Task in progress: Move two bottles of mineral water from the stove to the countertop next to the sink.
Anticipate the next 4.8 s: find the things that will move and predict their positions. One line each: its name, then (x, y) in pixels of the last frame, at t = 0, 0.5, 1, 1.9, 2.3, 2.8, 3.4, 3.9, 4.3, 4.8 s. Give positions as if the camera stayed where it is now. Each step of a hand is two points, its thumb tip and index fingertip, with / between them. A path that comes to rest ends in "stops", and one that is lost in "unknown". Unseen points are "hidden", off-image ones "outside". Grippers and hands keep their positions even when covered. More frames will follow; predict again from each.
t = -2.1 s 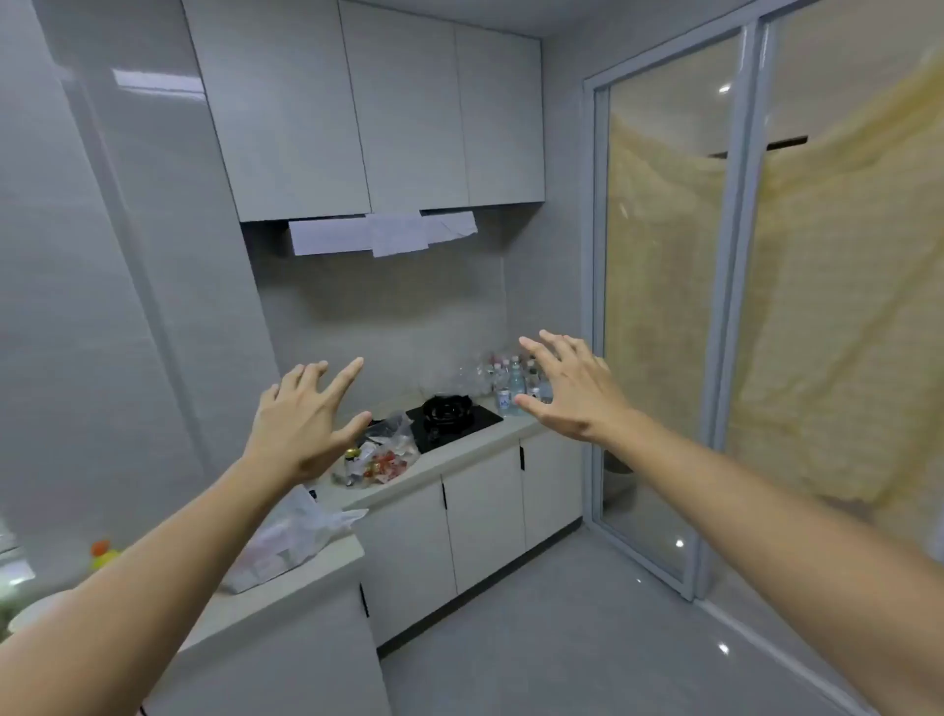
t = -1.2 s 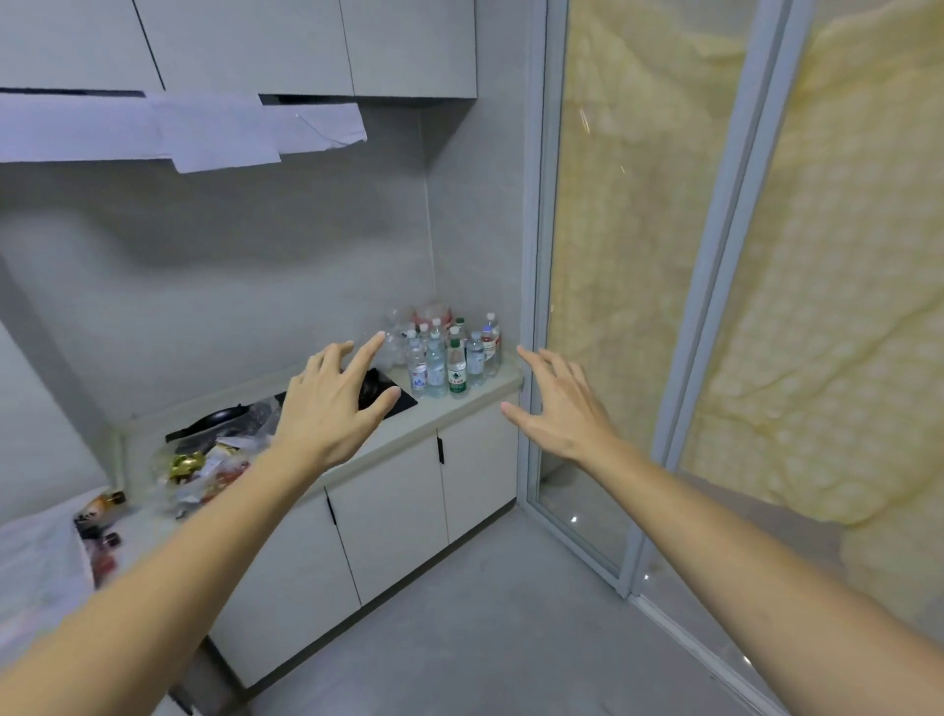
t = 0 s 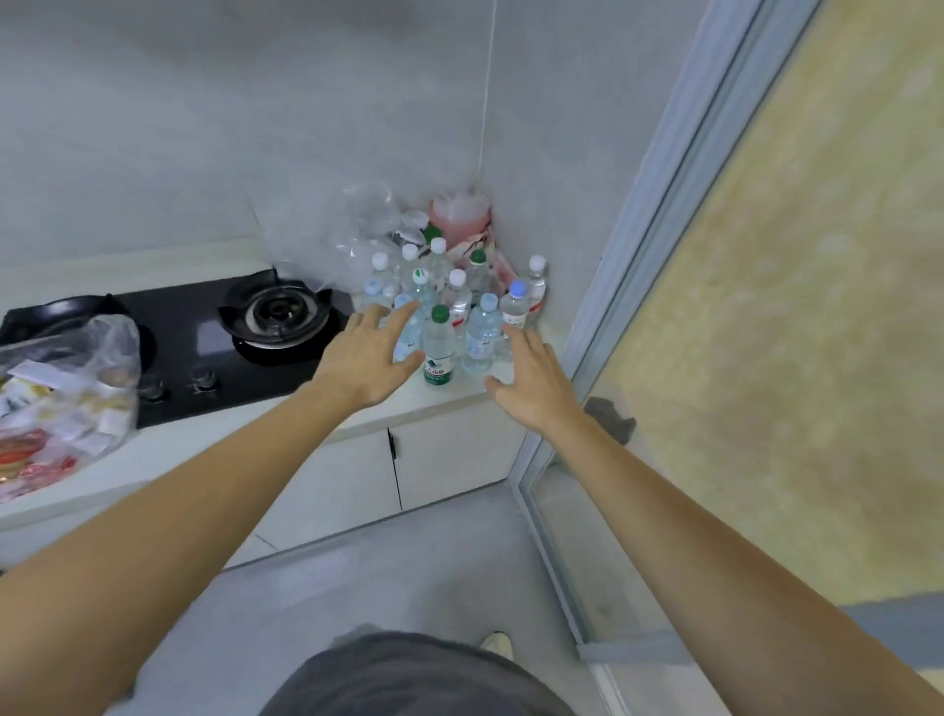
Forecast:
green-capped water bottle with green and white label: (438, 348) (438, 348) (446, 340) (442, 356) (380, 387) (162, 568) outside hidden hidden hidden
pale blue Bonjour Foret bottle with light blue cap: (482, 334) (482, 334) (480, 340) (481, 349) (427, 352) (255, 456) outside hidden hidden hidden
left hand: (422, 350)/(412, 298) (454, 320)/(451, 293) (453, 342)/(451, 320) (461, 358)/(442, 339) (404, 372)/(384, 362) (118, 515)/(110, 522) unknown
right hand: (487, 375)/(504, 322) (477, 318)/(485, 278) (466, 336)/(475, 308) (470, 348)/(480, 324) (418, 334)/(426, 314) (189, 430)/(195, 444) outside unknown

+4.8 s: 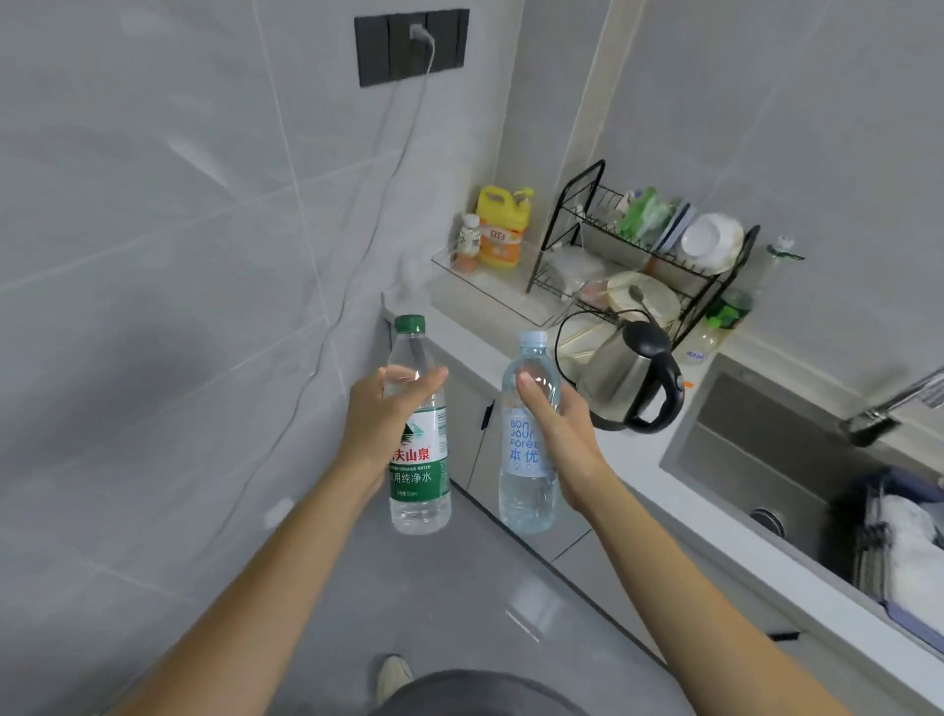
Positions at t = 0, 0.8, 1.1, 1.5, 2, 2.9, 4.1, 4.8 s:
green-capped water bottle with green and white label: (417, 427) (481, 221) (519, 203) (527, 223) (529, 259) (546, 245) (550, 245) (554, 223)
pale blue Bonjour Foret bottle with light blue cap: (529, 434) (534, 247) (560, 233) (563, 230) (563, 258) (567, 254) (568, 257) (574, 238)
left hand: (445, 374)/(429, 383) (505, 191)/(488, 209) (543, 188)/(528, 198) (547, 223)/(526, 228) (540, 267)/(524, 263) (553, 256)/(553, 243) (546, 251)/(559, 240) (682, 293)/(716, 276)
right hand: (517, 379)/(512, 382) (525, 212)/(526, 221) (552, 203)/(562, 218) (550, 224)/(569, 233) (547, 269)/(573, 266) (571, 259)/(583, 253) (569, 270)/(580, 256) (701, 334)/(732, 332)

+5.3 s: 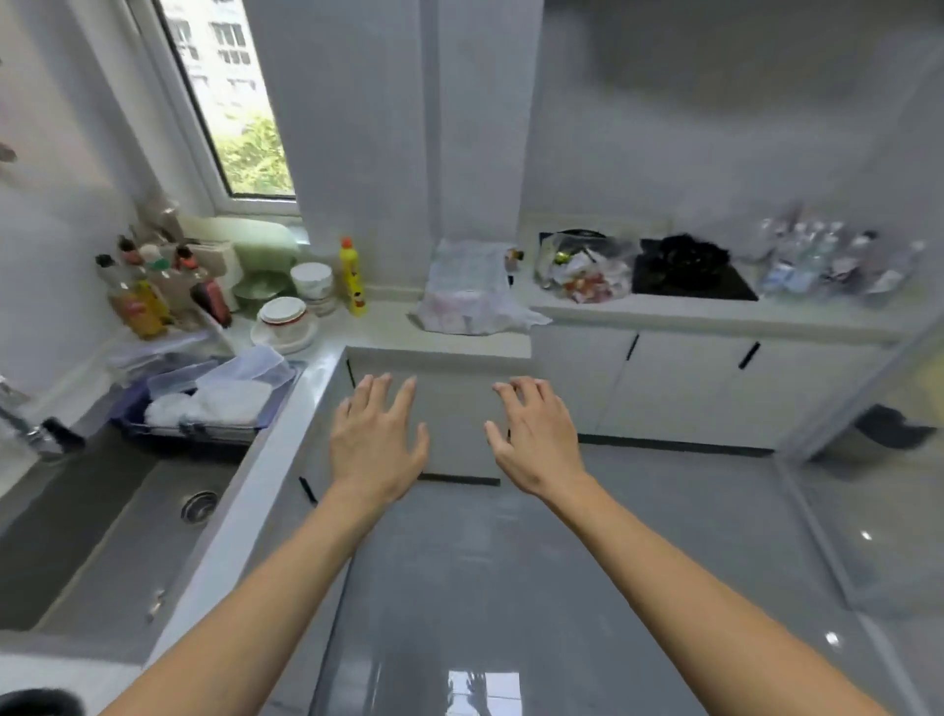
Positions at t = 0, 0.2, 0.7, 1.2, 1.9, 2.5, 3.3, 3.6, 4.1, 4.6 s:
clear water bottle with blue mountain label: (780, 267) (780, 267) (780, 267) (780, 267) (780, 267) (777, 262) (761, 282) (760, 272) (787, 219) (749, 229)
pale blue Bonjour Foret bottle with light blue cap: (805, 270) (805, 270) (805, 270) (805, 270) (805, 270) (802, 267) (794, 285) (809, 271) (829, 209) (784, 207)
left hand: (425, 428)/(408, 382) (547, 391)/(533, 353) (666, 318)/(661, 298) (707, 268)/(709, 253) (791, 253)/(793, 239) (801, 239)/(798, 225) (792, 264)/(790, 249) (793, 248)/(786, 240) (839, 181)/(823, 187) (806, 180)/(784, 195)
right hand: (489, 419)/(500, 386) (609, 394)/(619, 369) (714, 335)/(730, 319) (747, 284)/(768, 275) (814, 262)/(828, 251) (816, 256)/(830, 245) (796, 272)/(805, 263) (812, 252)/(819, 248) (855, 178)/(838, 180) (815, 168)/(788, 177)

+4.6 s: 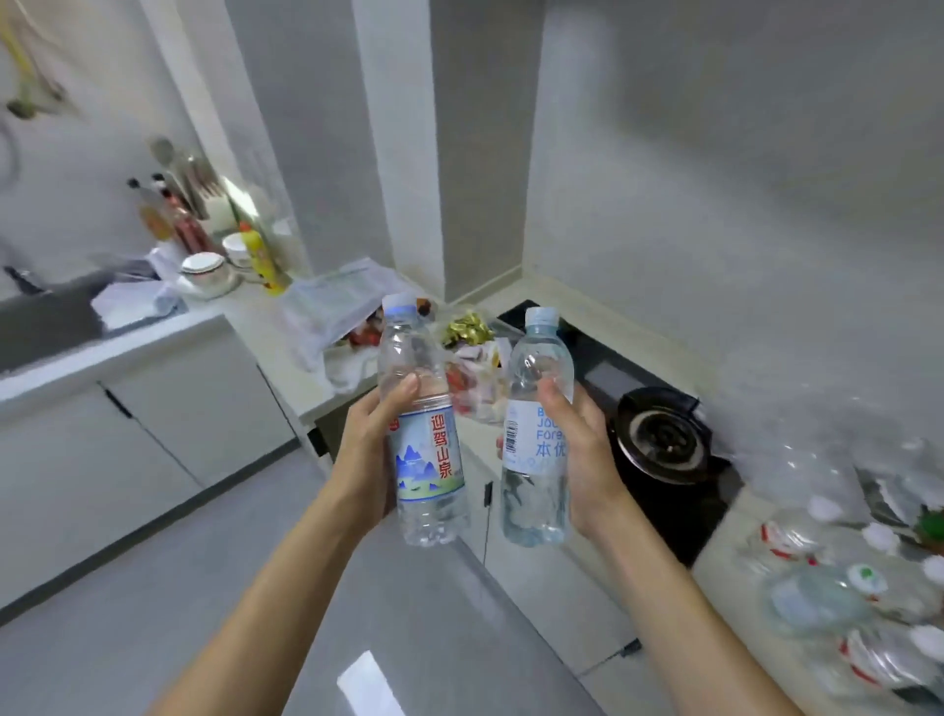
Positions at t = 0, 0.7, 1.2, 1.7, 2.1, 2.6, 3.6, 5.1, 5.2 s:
clear water bottle with blue mountain label: (420, 424) outside outside outside outside outside outside outside outside
pale blue Bonjour Foret bottle with light blue cap: (537, 428) outside outside outside outside outside outside outside outside
left hand: (421, 388)/(438, 397) outside outside outside outside outside outside outside outside
right hand: (536, 383)/(523, 374) outside outside outside outside outside outside outside outside

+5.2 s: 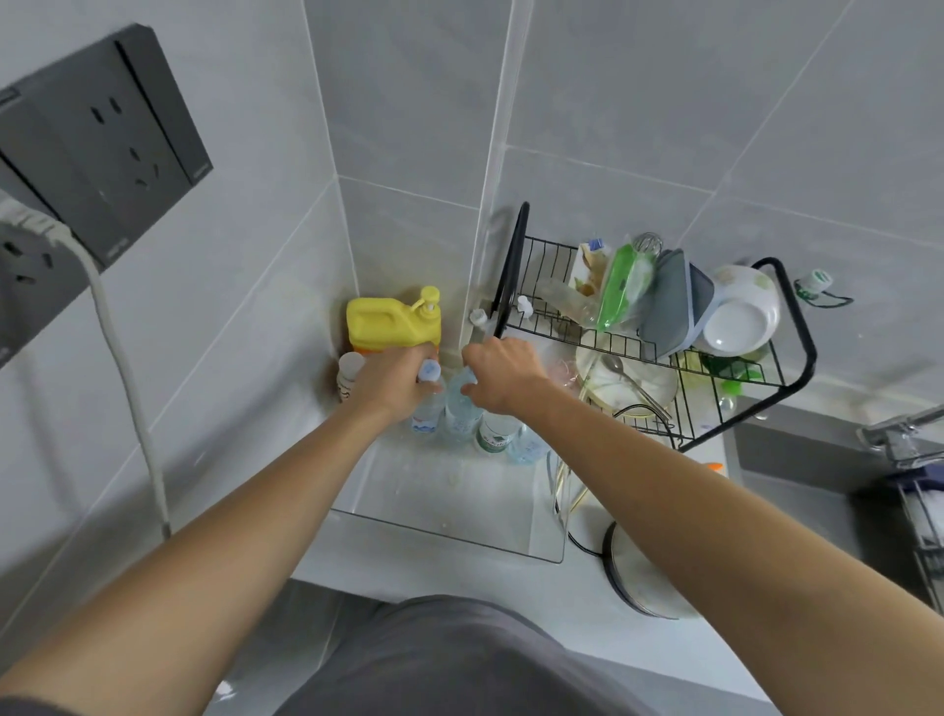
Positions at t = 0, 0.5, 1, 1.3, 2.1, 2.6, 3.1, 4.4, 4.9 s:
clear water bottle with blue mountain label: (428, 399) (424, 398) (424, 401) (425, 401) (475, 434) (520, 465) hidden hidden hidden
pale blue Bonjour Foret bottle with light blue cap: (463, 403) (457, 406) (458, 409) (458, 408) (512, 444) (558, 474) hidden hidden hidden
left hand: (437, 383)/(427, 377) (423, 383)/(424, 371) (419, 382)/(431, 366) (422, 383)/(427, 368) (496, 375)/(489, 339) (928, 600)/outside outside unknown
right hand: (466, 382)/(474, 361) (463, 386)/(473, 365) (464, 384)/(473, 363) (463, 384)/(473, 364) (515, 379)/(533, 361) outside unknown

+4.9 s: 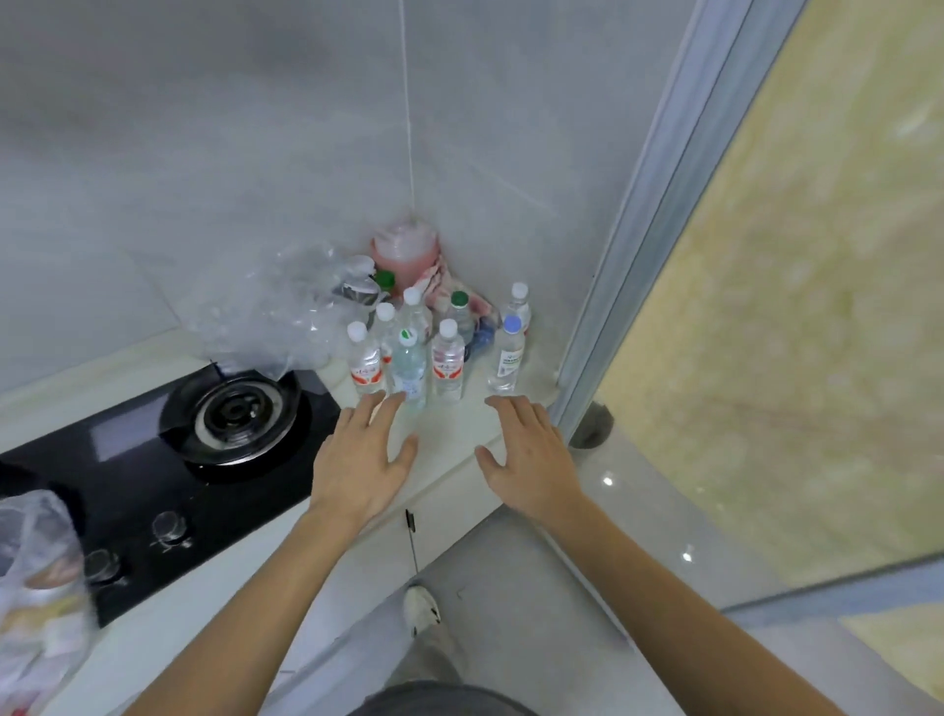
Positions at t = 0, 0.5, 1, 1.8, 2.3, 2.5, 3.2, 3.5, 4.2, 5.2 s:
pale blue Bonjour Foret bottle with white and green cap: (409, 368) (409, 368) (415, 380) (424, 415) (404, 408) (411, 387) (339, 479) outside hidden hidden
blue-capped clear water bottle with white label: (506, 356) (506, 356) (501, 366) (497, 391) (500, 388) (494, 373) (404, 415) (268, 654) hidden hidden
left hand: (414, 437)/(400, 396) (409, 346)/(412, 325) (419, 355)/(410, 346) (446, 418)/(424, 384) (437, 401)/(414, 392) (435, 380)/(421, 372) (374, 448)/(348, 443) outside unknown
right hand: (480, 448)/(490, 404) (497, 333)/(507, 302) (493, 344)/(508, 336) (490, 402)/(488, 368) (487, 400)/(491, 374) (477, 383)/(482, 357) (405, 431)/(398, 408) outside/(237, 700) unknown

